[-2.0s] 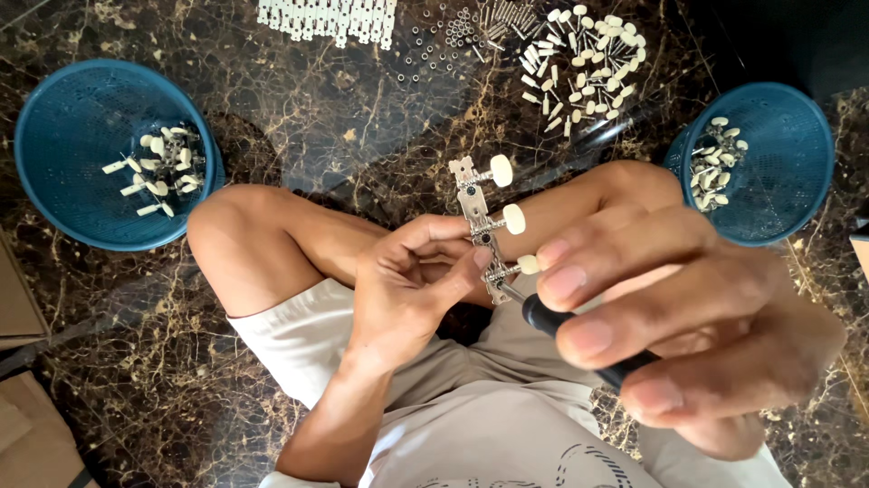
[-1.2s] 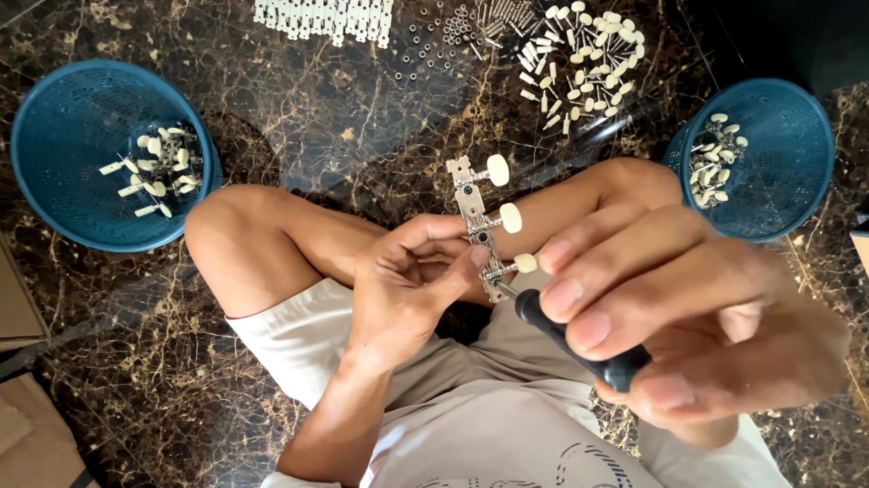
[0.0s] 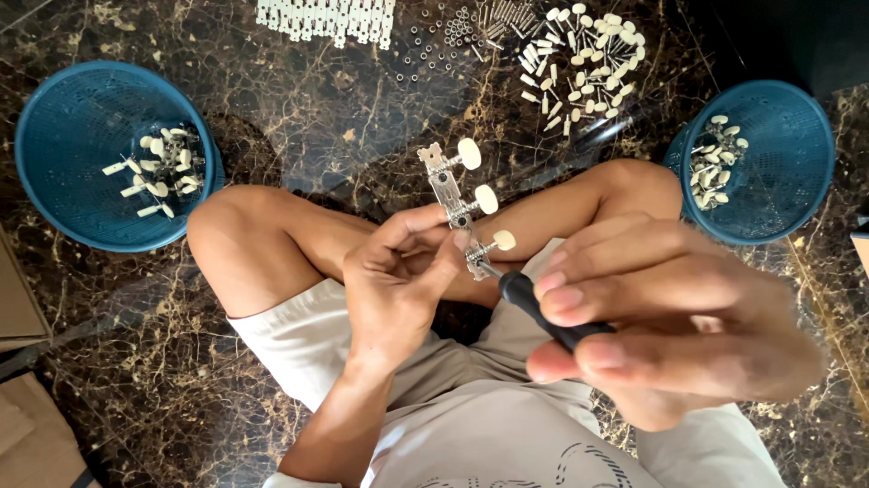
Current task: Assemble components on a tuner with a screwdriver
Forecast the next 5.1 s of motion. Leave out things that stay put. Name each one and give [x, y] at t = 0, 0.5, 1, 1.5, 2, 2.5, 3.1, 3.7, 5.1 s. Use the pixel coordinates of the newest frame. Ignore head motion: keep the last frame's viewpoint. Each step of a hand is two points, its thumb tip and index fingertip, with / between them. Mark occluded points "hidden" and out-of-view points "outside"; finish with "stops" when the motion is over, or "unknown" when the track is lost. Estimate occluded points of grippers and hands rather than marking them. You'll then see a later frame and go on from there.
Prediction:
black-handled screwdriver: [546, 309] [521, 286] [478, 271] [459, 287] [439, 287] [451, 286] [414, 258] [442, 278] [486, 277]
assembled three-peg guitar tuner: [455, 210] [427, 194] [411, 188] [396, 195] [408, 197] [397, 195] [417, 195] [420, 203] [402, 261]
left hand: [461, 240]/[449, 212] [431, 225]/[420, 203] [395, 216]/[399, 176] [347, 228]/[363, 179] [354, 227]/[331, 164] [317, 225]/[359, 176] [344, 221]/[387, 186] [343, 230]/[363, 171] [389, 263]/[391, 249]
right hand: [528, 361]/[588, 352] [522, 327]/[551, 312] [507, 296]/[466, 269] [459, 295]/[423, 272] [457, 308]/[430, 270] [440, 305]/[412, 268] [473, 290]/[428, 261] [466, 298]/[436, 266] [485, 293]/[461, 260]

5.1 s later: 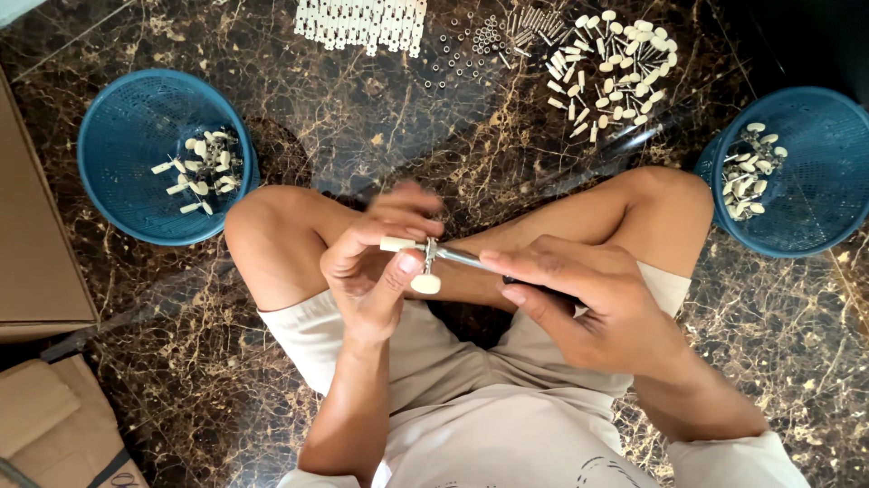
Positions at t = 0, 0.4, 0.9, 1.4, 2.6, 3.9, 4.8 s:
black-handled screwdriver: [509, 272] [543, 253] [557, 259] [560, 251] [497, 242] [497, 173] [512, 183]
assembled three-peg guitar tuner: [428, 253] [432, 246] [451, 256] [462, 246] [468, 247] [439, 221] [459, 218]
left hand: [415, 255]/[418, 242] [389, 225]/[430, 222] [417, 235]/[445, 236] [427, 224]/[454, 226] [437, 228]/[459, 229] [401, 174]/[432, 171] [406, 196]/[423, 179]
right hand: [508, 289]/[485, 255] [596, 254]/[495, 248] [617, 256]/[506, 251] [619, 252]/[502, 236] [569, 271]/[512, 237] [495, 174]/[496, 170] [508, 262]/[502, 221]

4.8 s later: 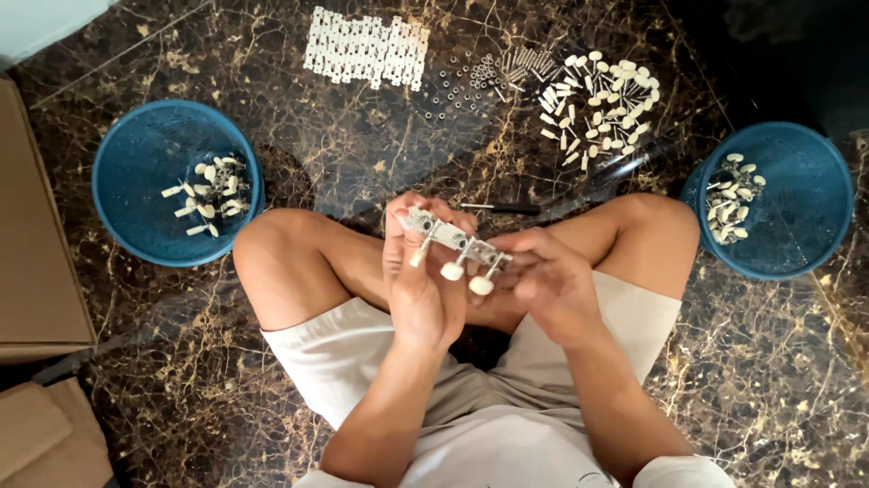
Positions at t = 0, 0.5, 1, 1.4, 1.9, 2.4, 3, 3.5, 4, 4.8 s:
assembled three-peg guitar tuner: [456, 240] [507, 240] [516, 239] [502, 249] [479, 233] [153, 207] [197, 215] stops
left hand: [407, 219]/[423, 203] [466, 271]/[454, 249] [475, 275]/[463, 257] [448, 257]/[449, 234] [444, 253]/[434, 234] [149, 227]/[140, 238] [202, 220]/[186, 206] [462, 205]/[456, 202] [446, 175]/[443, 176] [409, 65]/[406, 63]
right hand: [503, 282]/[497, 243] [546, 271]/[556, 241] [561, 255]/[566, 226] [552, 262]/[568, 235] [547, 236]/[563, 195] [553, 204]/[547, 199] [553, 203]/[546, 196] [543, 196]/[541, 187] [545, 138]/[547, 128] [535, 149]/[544, 148]

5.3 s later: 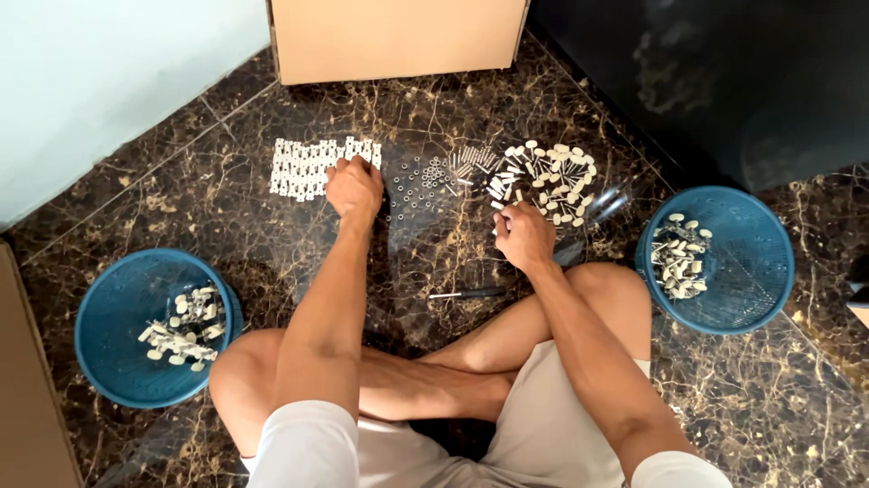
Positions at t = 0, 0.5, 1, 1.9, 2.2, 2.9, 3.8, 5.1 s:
metal tuner base plate: [376, 163] [405, 206] [407, 266] [415, 265] [407, 283] [424, 301] [423, 301] [434, 303]
tuning peg with cream knob: hidden hidden hidden [549, 189] [519, 205] [436, 288] [444, 284] [452, 286]
left hand: [374, 169]/[367, 172] [404, 204]/[400, 207] [409, 257]/[407, 251] [417, 259]/[418, 248] [411, 269]/[416, 259] [428, 288]/[434, 277] [423, 284]/[432, 273] [437, 293]/[445, 283]
right hand: [496, 220]/[501, 219] [514, 211]/[515, 205] [559, 201]/[560, 193] [536, 186]/[549, 185] [519, 203]/[521, 194] [433, 292]/[434, 283] [436, 286]/[438, 265] [445, 288]/[438, 271]

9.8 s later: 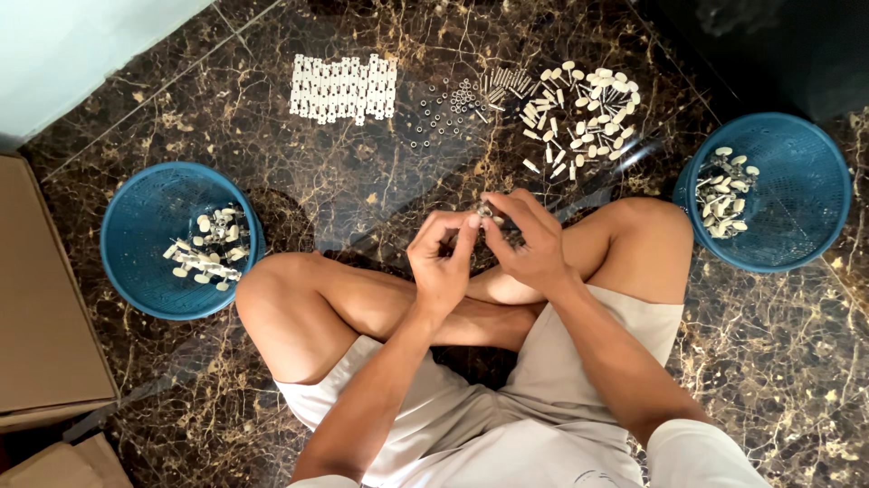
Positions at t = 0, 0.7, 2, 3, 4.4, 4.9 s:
metal tuner base plate: [483, 214] [469, 214] [485, 221] [488, 220] [475, 239] [470, 244]
tuning peg with cream knob: [496, 218] [481, 212] [492, 210] [495, 217] [478, 211] [491, 219]
left hand: [473, 217]/[479, 221] [464, 215]/[467, 205] [480, 224]/[483, 207] [480, 227]/[485, 210] [475, 229]/[471, 203] [468, 225]/[476, 211]

